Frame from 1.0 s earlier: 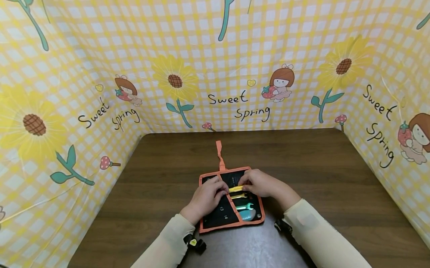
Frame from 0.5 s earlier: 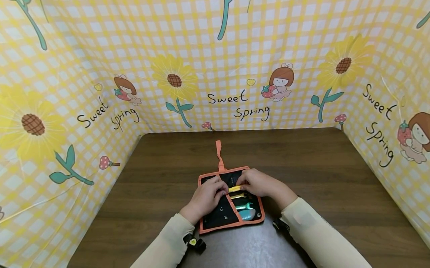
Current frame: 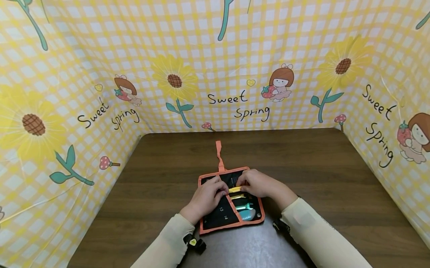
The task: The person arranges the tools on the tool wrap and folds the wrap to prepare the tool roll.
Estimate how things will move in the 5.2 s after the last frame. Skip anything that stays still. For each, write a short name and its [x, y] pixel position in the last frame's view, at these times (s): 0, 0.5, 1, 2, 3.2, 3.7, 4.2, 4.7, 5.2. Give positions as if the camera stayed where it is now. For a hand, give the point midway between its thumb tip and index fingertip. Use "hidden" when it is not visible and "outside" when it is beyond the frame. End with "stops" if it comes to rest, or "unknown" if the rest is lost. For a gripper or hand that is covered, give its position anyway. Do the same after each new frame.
right hand: [231, 188] [232, 187] [234, 187] [248, 183] [272, 186] [278, 192] [281, 195] [281, 193] [274, 188]

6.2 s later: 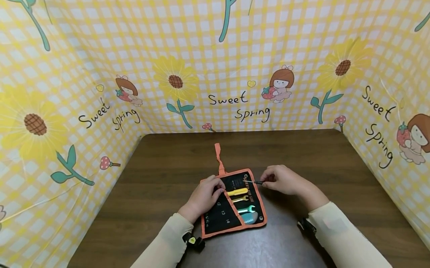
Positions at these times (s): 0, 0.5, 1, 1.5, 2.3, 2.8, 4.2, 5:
small black screwdriver: [257, 182] [248, 182] [242, 183] [238, 187] [233, 188] stops
right hand: [254, 184] [247, 181] [240, 182] [235, 184] [228, 185] [233, 184] [227, 185] [225, 185]

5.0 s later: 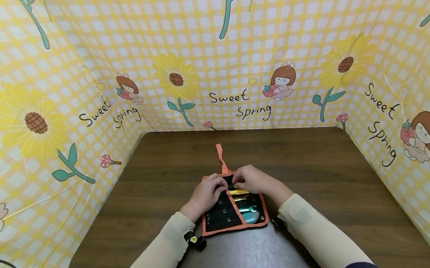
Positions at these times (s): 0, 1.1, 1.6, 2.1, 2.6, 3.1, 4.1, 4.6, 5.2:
black tool wrap with orange trim: [234, 202] [234, 201] [235, 202] [234, 202] [236, 200] [243, 193] [247, 185] stops
small black screwdriver: [232, 187] [252, 175] stops
left hand: [220, 187] [219, 188] [211, 196] [203, 209] [206, 206] [213, 196] [219, 189] [227, 201] [224, 201]
right hand: [226, 184] [234, 185] [244, 192] [248, 200] [253, 202] [259, 197] [261, 190] [257, 199] [260, 201]

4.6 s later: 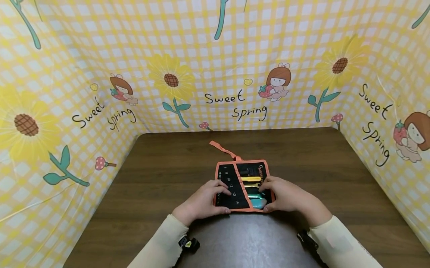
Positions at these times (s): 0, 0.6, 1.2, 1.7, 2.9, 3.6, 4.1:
left hand: [223, 202] [220, 202] [220, 195] stops
right hand: [253, 200] [256, 202] [256, 194] [256, 191] [254, 197] [254, 195] [253, 193]

